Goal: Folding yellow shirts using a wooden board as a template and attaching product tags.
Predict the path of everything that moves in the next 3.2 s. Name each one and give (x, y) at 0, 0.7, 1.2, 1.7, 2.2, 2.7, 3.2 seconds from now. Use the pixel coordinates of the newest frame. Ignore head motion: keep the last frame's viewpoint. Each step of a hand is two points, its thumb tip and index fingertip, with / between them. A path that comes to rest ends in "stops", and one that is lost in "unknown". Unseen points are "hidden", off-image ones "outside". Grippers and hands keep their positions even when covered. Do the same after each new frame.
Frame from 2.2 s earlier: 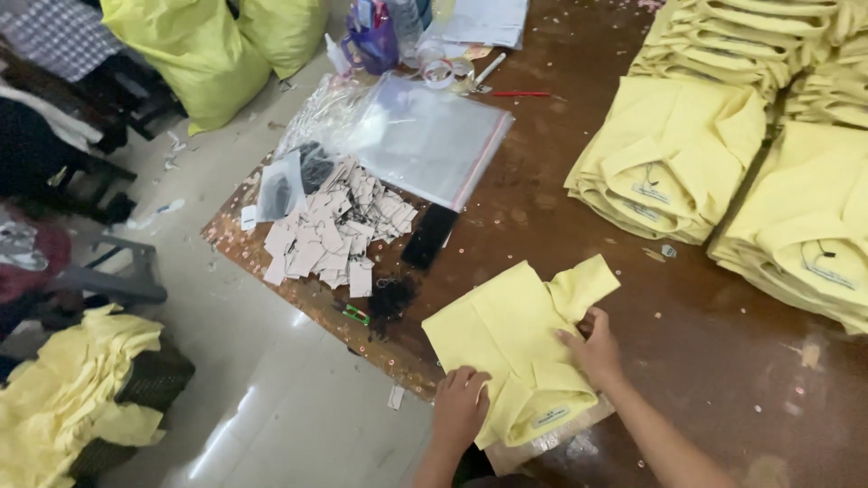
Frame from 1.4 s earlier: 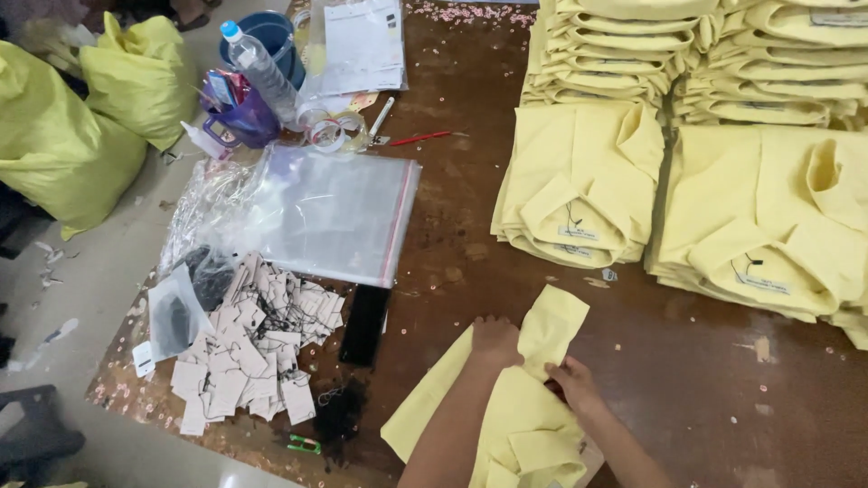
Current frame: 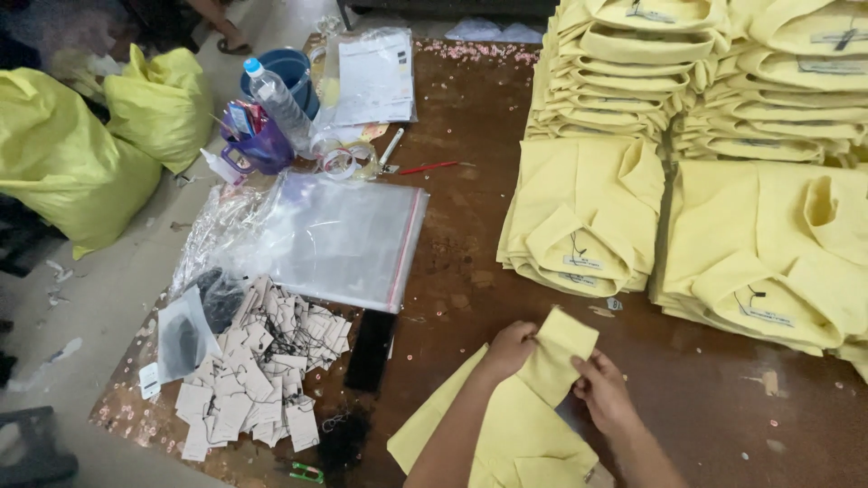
yellow polo shirt: (505, 427) (493, 453) (487, 449) (512, 438) (493, 427) (498, 406) (498, 406)
wooden folding board: (599, 477) outside (657, 481) (753, 457) (696, 416) stops
pale pink product tag: hidden hidden hidden hidden hidden (294, 414) (304, 445)
left hand: (530, 345)/(538, 348) (475, 467)/(484, 447) (475, 461)/(485, 438) outside/(517, 450) outside (308, 422)/(281, 418) (299, 435)/(312, 418)
right hand: (571, 367)/(573, 358) outside unknown

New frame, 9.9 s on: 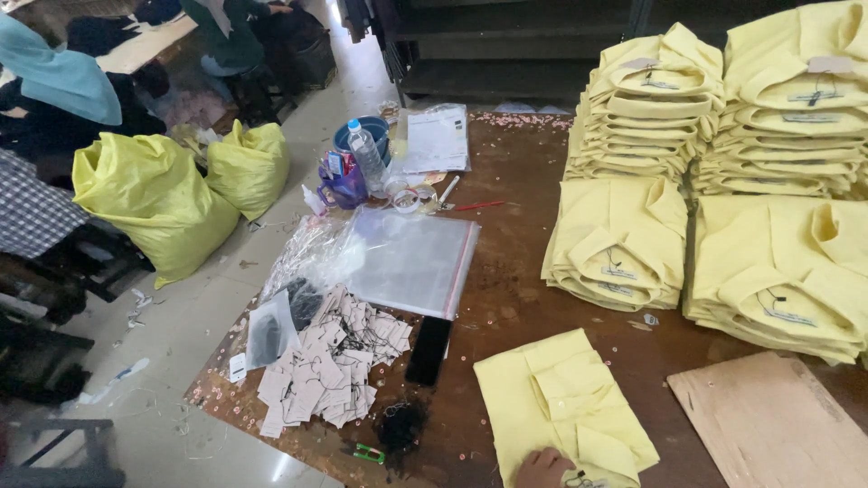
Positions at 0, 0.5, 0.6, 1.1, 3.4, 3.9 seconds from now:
yellow polo shirt: (562, 413) (562, 413) (562, 413) (567, 414) (618, 368) (636, 199)
left hand: (589, 484)/(576, 472) (554, 475)/(560, 456) (557, 474)/(561, 454) outside/(584, 476) (577, 392)/(565, 358) (578, 241)/(574, 228)

